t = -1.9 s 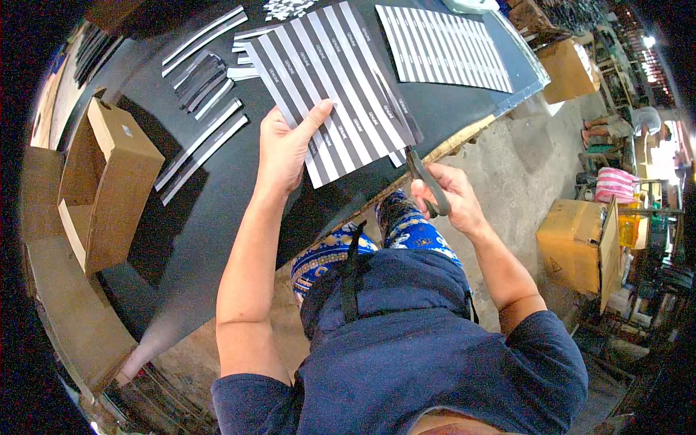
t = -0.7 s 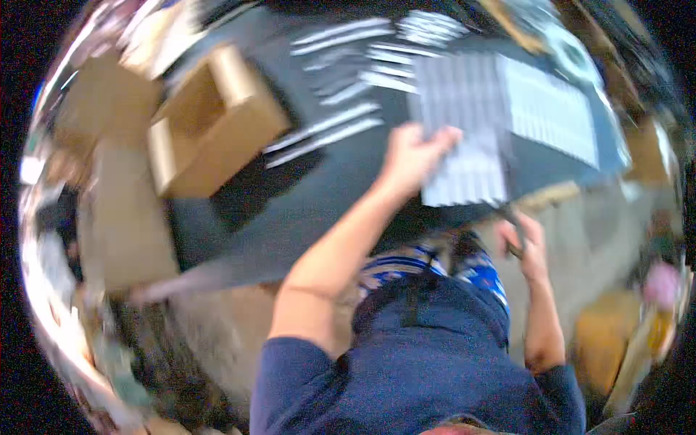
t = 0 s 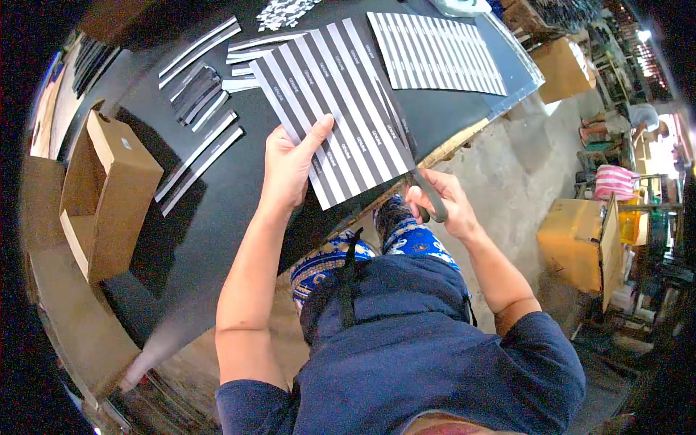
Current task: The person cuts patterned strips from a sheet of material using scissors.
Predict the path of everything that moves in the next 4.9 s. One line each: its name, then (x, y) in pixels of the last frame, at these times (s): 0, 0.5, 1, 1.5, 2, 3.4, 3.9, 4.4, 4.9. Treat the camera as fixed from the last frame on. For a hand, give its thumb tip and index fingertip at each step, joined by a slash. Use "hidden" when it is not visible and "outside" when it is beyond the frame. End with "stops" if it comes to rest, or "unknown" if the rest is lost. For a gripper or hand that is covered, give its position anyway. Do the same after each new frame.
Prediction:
black-and-white striped sheet: (332, 111) (331, 110) (330, 110) (331, 112) (344, 120) stops
black-handled scissors: (416, 174) (416, 173) (414, 172) (415, 173) (415, 152) (411, 147) (413, 143) (406, 129) (404, 129)
right hand: (409, 190)/(413, 200) (407, 190)/(414, 200) (407, 191)/(412, 200) (406, 191)/(412, 199) (408, 176)/(411, 183) (404, 173)/(404, 179) (406, 167)/(402, 173) (400, 151)/(388, 154) (400, 149)/(390, 154)

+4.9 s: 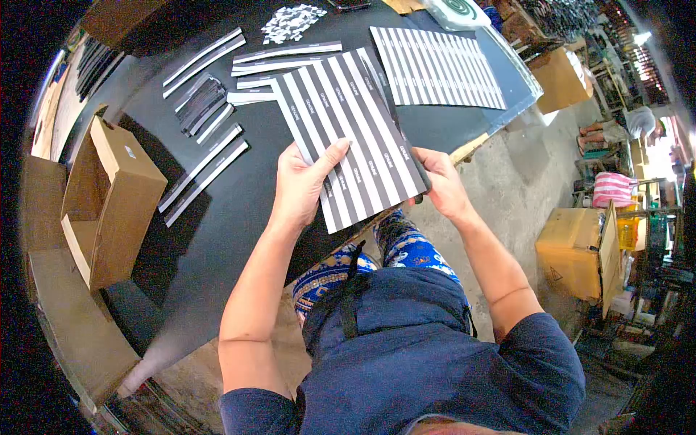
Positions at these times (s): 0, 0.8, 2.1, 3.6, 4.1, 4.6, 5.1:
black-and-white striped sheet: (348, 138) (349, 141) (302, 120) (311, 126) stops
black-handled scissors: (408, 147) (400, 126) (413, 206) (403, 206) (403, 205) (402, 204) (402, 193)
left hand: (344, 145)/(342, 138) (346, 145)/(344, 138) (301, 123)/(299, 119) (314, 129)/(313, 123) stops
right hand: (404, 166)/(393, 170) (398, 147)/(381, 146) (415, 232)/(421, 237) (403, 232)/(413, 239) (405, 232)/(413, 241) (404, 231)/(411, 240) (402, 213)/(411, 224)

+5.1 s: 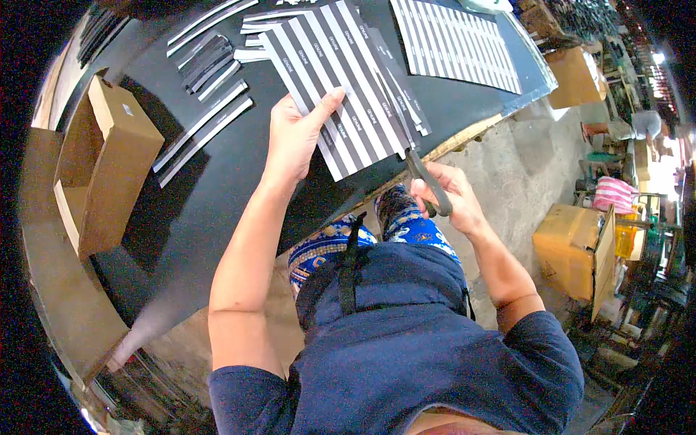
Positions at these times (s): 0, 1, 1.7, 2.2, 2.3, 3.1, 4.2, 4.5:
black-and-white striped sheet: (327, 83) (336, 87) (347, 96) (344, 94) (344, 94) (356, 103) stops
black-handled scissors: (414, 161) (414, 161) (420, 151) (418, 149) (418, 149) (419, 142) (413, 130) (414, 124)
right hand: (413, 181)/(421, 195) (412, 184)/(420, 197) (410, 165)/(412, 178) (408, 164)/(413, 176) (408, 163)/(414, 177) (408, 163)/(415, 175) (408, 153)/(407, 162) (409, 147)/(406, 156)

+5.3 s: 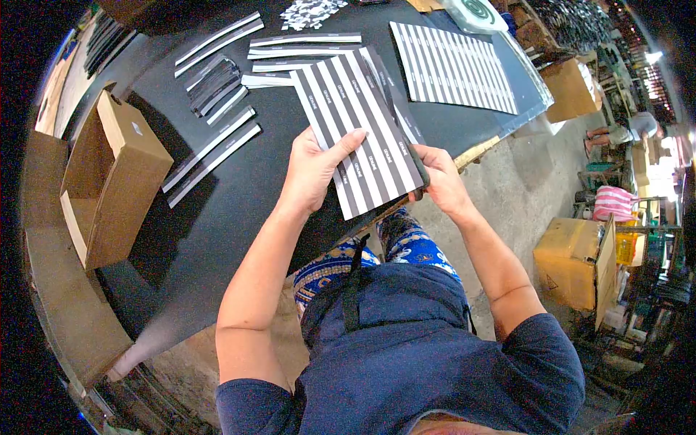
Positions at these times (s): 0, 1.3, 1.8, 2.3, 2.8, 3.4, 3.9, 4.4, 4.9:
black-and-white striped sheet: (358, 130) (349, 130) (353, 113) (303, 93) (325, 98) (331, 102) stops
black-handled scissors: (409, 144) (399, 126) (439, 147) (417, 215) (410, 207) (411, 199) stops
left hand: (360, 135)/(355, 126) (355, 131)/(352, 128) (337, 121)/(337, 112) (299, 102)/(303, 100) (316, 106)/(320, 97) (324, 109)/(329, 100) stops
right hand: (403, 164)/(397, 174) (396, 140)/(394, 156) (443, 168)/(431, 174) (415, 256)/(417, 247) (411, 238)/(413, 240) (410, 226)/(417, 232) (411, 226)/(417, 229) (413, 227)/(412, 227) (411, 225)/(418, 229)

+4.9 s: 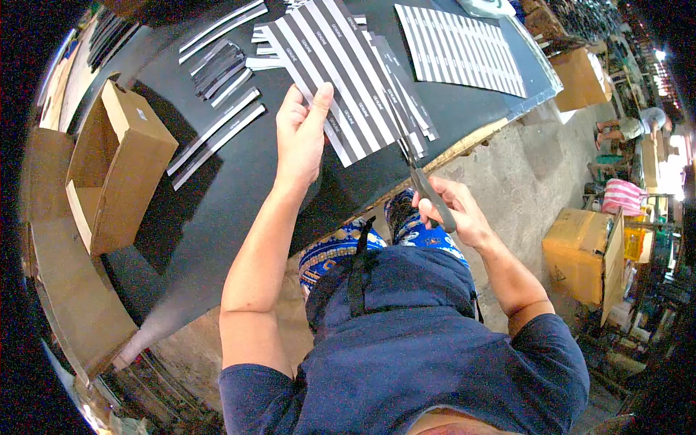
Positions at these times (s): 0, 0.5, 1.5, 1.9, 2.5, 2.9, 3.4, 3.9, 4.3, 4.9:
black-and-white striped sheet: (333, 78) (333, 77) (334, 80) (337, 81) (348, 87) (346, 87) (347, 88) (363, 98) (359, 95) (359, 95)
black-handled scissors: (418, 175) (418, 175) (419, 175) (418, 173) (418, 159) (417, 159) (417, 161) (426, 150) (423, 146) (420, 149)
left hand: (325, 84)/(332, 77) (325, 85)/(332, 77) (327, 86)/(332, 79) (331, 88)/(336, 80) (340, 92)/(344, 84) (339, 92)/(344, 86) (341, 93)/(344, 85) (357, 99)/(355, 84) stops
right hand: (416, 203)/(424, 209) (417, 202)/(426, 210) (418, 201)/(427, 212) (417, 197)/(425, 209) (415, 178)/(422, 192) (413, 179)/(421, 191) (413, 178)/(422, 193) (415, 165)/(418, 179) (414, 161)/(414, 173) (411, 163)/(413, 173)

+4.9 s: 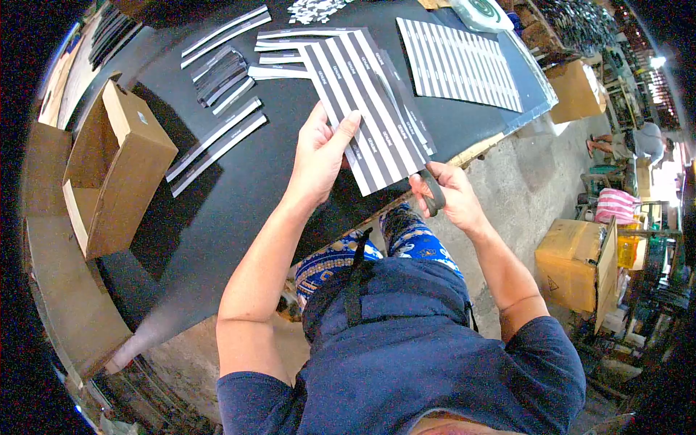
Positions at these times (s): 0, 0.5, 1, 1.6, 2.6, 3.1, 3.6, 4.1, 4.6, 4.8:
black-and-white striped sheet: (362, 110) (370, 115) (369, 113) (368, 113) (369, 117) (370, 118) (371, 118) (358, 110) (327, 87) (323, 85)
black-handled scissors: (420, 164) (422, 146) (421, 144) (418, 144) (412, 126) (408, 115) (407, 114) (409, 115) (440, 145) (447, 173)
left hand: (356, 113)/(355, 96) (366, 117)/(363, 101) (363, 117)/(363, 101) (362, 116)/(361, 101) (363, 117)/(363, 103) (367, 119)/(368, 103) (366, 118)/(366, 103) (356, 115)/(361, 108) (334, 103)/(343, 101) (337, 104)/(334, 105)
right hand: (411, 178)/(413, 188) (416, 167)/(413, 174) (414, 161)/(414, 176) (412, 162)/(411, 174) (405, 144)/(392, 148) (403, 135)/(385, 128) (403, 131)/(386, 132) (413, 116)/(395, 126) (454, 168)/(438, 181) (453, 195)/(443, 203)

